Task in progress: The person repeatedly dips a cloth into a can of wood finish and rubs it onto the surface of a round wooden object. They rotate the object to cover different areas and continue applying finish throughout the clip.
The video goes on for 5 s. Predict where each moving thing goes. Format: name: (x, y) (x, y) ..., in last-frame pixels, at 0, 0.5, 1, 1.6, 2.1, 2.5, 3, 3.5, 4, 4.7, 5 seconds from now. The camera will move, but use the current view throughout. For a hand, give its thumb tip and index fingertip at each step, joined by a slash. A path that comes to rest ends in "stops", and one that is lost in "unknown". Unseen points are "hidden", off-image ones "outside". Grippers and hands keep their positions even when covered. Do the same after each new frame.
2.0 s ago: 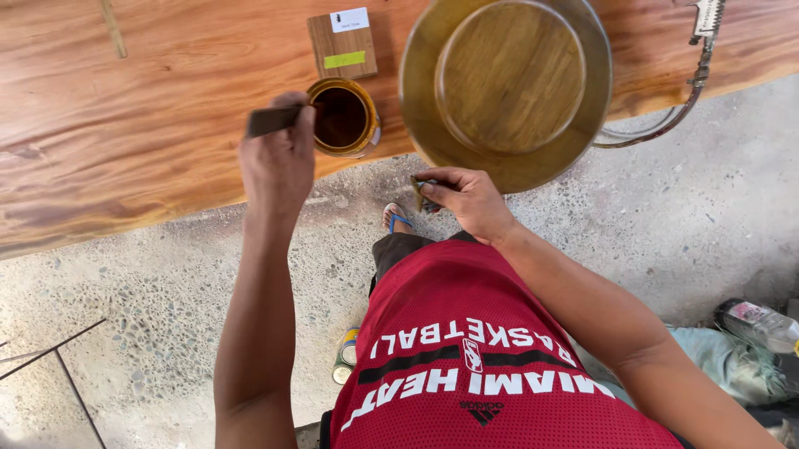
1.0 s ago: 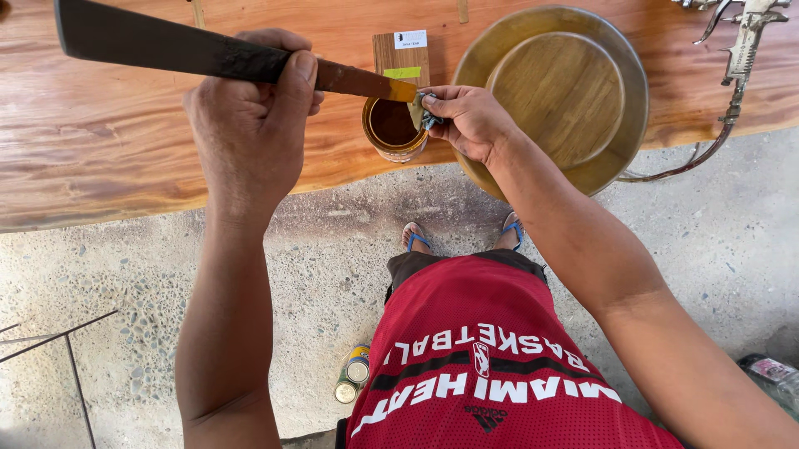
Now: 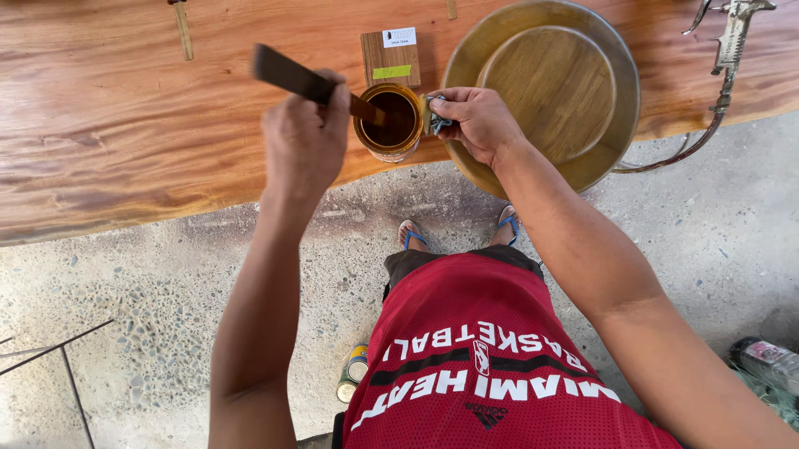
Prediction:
long dark stirring stick: (322, 90) (293, 83) (317, 98) (325, 115) stops
small stained cloth pad: (434, 115) (422, 114) (462, 155) (652, 59) (568, 62) (544, 64) (530, 63) (535, 56) (541, 49) (579, 104) (584, 123)
round wooden bowl: (541, 97) (541, 97) (541, 97) (511, 111) (488, 105) (480, 118) (473, 126) (469, 132) (473, 129) (473, 127) (480, 122)
left hand: (343, 89)/(343, 90) (329, 75)/(326, 73) (336, 95)/(323, 108) (433, 210)/(445, 198) (437, 217)/(440, 199) (427, 224)/(441, 201) (424, 234)/(454, 205) (425, 238)/(454, 212) (428, 237)/(450, 211) (419, 231)/(438, 215) (425, 223)/(447, 205)
right hand: (435, 101)/(426, 100) (421, 99)/(414, 102) (473, 142)/(459, 137) (659, 45)/(646, 39) (577, 71)/(564, 70) (560, 79)/(547, 80) (530, 70)/(519, 67) unknown

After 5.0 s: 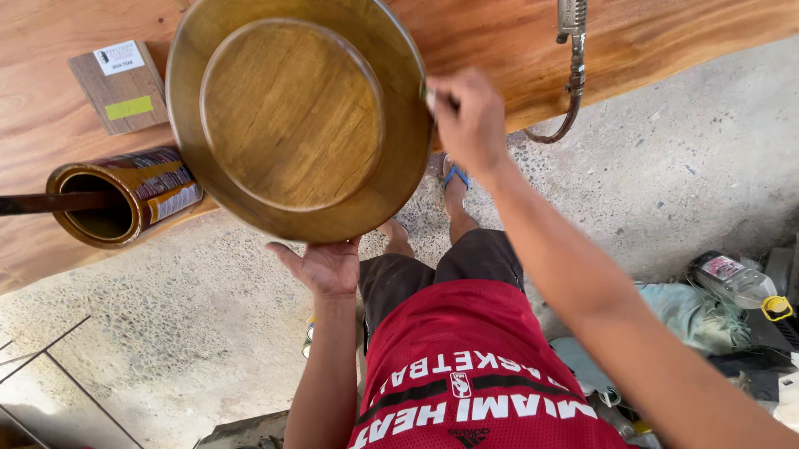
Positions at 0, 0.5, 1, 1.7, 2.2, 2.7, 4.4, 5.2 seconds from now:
small stained cloth pad: (431, 96) outside (397, 92) (412, 154) (398, 64) (234, 80) (382, 51) (416, 124)
round wooden bowl: (298, 115) (285, 112) (288, 114) (301, 127) (286, 123) (262, 142) (290, 147) (314, 140)
left hand: (265, 250)/(317, 203) (274, 248)/(330, 204) (277, 250)/(333, 204) (236, 239)/(284, 196) (239, 236)/(295, 194) (248, 240)/(300, 185) (239, 243)/(307, 186) (264, 224)/(337, 194)
right hand: (425, 110)/(424, 100) outside (387, 76)/(380, 72) (409, 153)/(408, 138) (385, 58)/(381, 41) (234, 91)/(234, 99) (350, 43)/(341, 26) (409, 113)/(416, 101)

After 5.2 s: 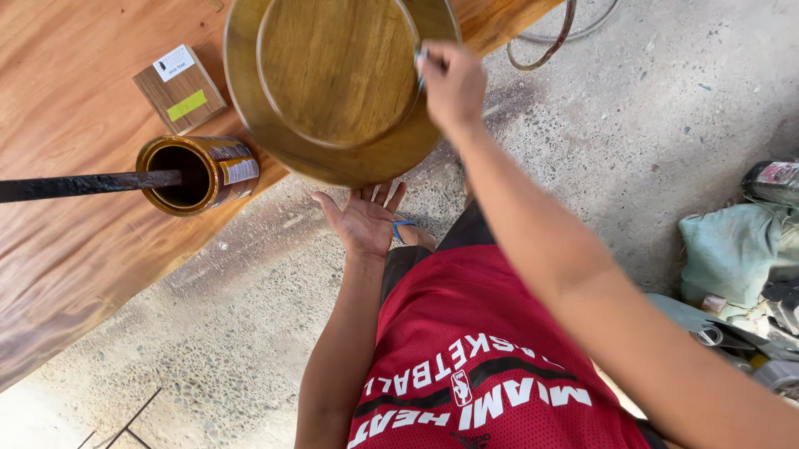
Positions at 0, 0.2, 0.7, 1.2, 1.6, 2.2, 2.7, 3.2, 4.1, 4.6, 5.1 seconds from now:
small stained cloth pad: (422, 65) (422, 93) outside outside (253, 13) (230, 37) outside (389, 130) (436, 36) outside hidden
round wooden bowl: (342, 67) (341, 63) (323, 72) (328, 56) (323, 54) (312, 64) (324, 68) (343, 59) (348, 55) (336, 53) (335, 55)
left hand: (309, 193)/(366, 162) (311, 197)/(364, 164) (325, 205)/(374, 160) (337, 196)/(376, 140) (331, 193)/(366, 139) (316, 204)/(338, 154) (304, 203)/(327, 165) (323, 175)/(357, 144) (282, 177)/(342, 152) (280, 194)/(342, 165) (285, 205)/(334, 177)
right hand: (414, 55)/(418, 45) (419, 57)/(423, 41) outside/(268, 5) (313, 128)/(311, 127) (324, 124)/(323, 119) (262, 46)/(265, 53) outside (382, 114)/(395, 104) (424, 25)/(434, 30) outside (397, 171)/(394, 165)

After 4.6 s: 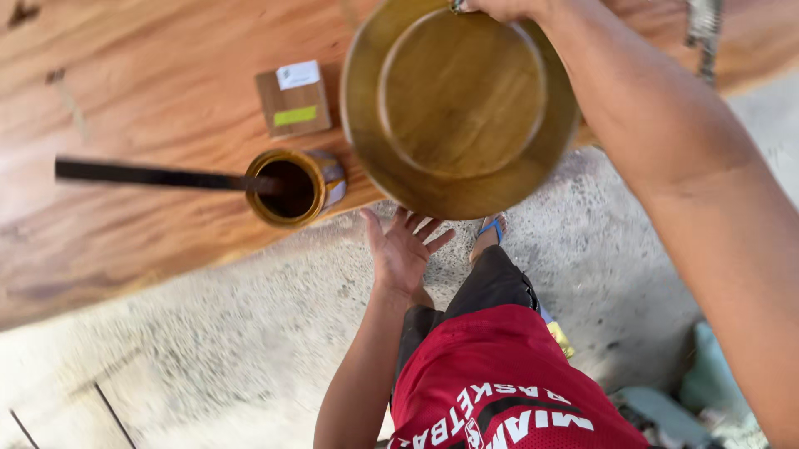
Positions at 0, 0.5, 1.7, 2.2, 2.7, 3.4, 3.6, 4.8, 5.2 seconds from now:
small stained cloth pad: (459, 5) hidden (535, 170) (533, 149) (552, 44) (376, 220) (482, 259) (667, 210) (682, 219)
left hand: (359, 212)/(415, 194) (356, 221)/(402, 203) (366, 267)/(387, 257) (374, 252)/(396, 238) (356, 345)/(369, 335) (275, 273)/(279, 257) (251, 215)/(225, 196) (424, 249)/(427, 240) (447, 283)/(454, 279)
right hand: (450, 37)/(439, 34) (473, 217)/(471, 210) (541, 154)/(533, 147) (526, 145)/(527, 150) (542, 42)/(533, 42) (382, 225)/(374, 212) (486, 251)/(475, 236) (669, 190)/(650, 185) (683, 198)/(664, 195)

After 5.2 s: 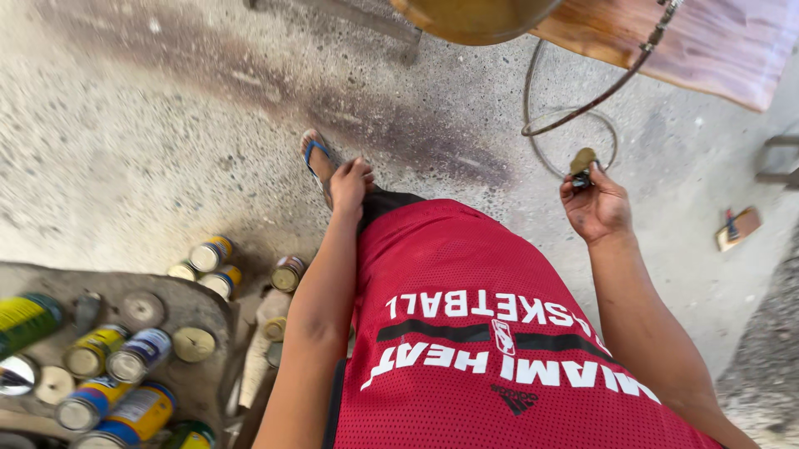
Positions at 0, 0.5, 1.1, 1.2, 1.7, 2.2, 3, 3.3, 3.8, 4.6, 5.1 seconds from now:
small stained cloth pad: (582, 168) (531, 180) (514, 108) (514, 93) (476, 106) (497, 111) (474, 112) (515, 80) (494, 154) outside outside
round wooden bowl: (477, 6) (477, 6) outside outside outside outside outside outside outside stops
left hand: (361, 145)/(368, 149) (341, 63)/(356, 77) outside/(359, 18) outside/(356, 17) outside outside/(344, 27) outside outside/(360, 18) outside (287, 155)/(277, 153) (326, 197)/(314, 195)
right hand: (592, 148)/(581, 140) (540, 163)/(534, 153) (524, 93)/(519, 74) (519, 71)/(516, 54) (479, 87)/(475, 68) (510, 100)/(503, 76) (483, 94)/(472, 70) (527, 68)/(519, 49) (504, 130)/(493, 118) outside outside

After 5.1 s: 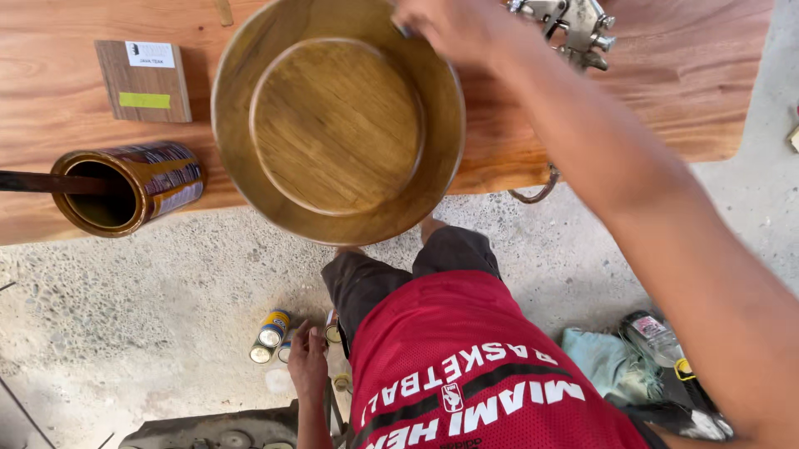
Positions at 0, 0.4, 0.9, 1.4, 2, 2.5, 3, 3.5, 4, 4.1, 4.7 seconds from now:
long dark stirring stick: (35, 182) (35, 182) (35, 182) (35, 182) (35, 182) (35, 182) (35, 182) (35, 182) outside outside outside
small stained cloth pad: (404, 25) hidden hidden hidden hidden (249, 80) (311, 148) (366, 206) (414, 258) (396, 269) (319, 282)
left hand: (315, 325)/(309, 317) (315, 327)/(309, 320) (273, 316)/(270, 306) (238, 333)/(238, 322) (250, 345)/(253, 336) (251, 348)/(255, 339) (235, 338)/(238, 330) (236, 332)/(237, 320) (6, 141)/(7, 120) (16, 136)/(30, 122) (73, 201)/(79, 187)

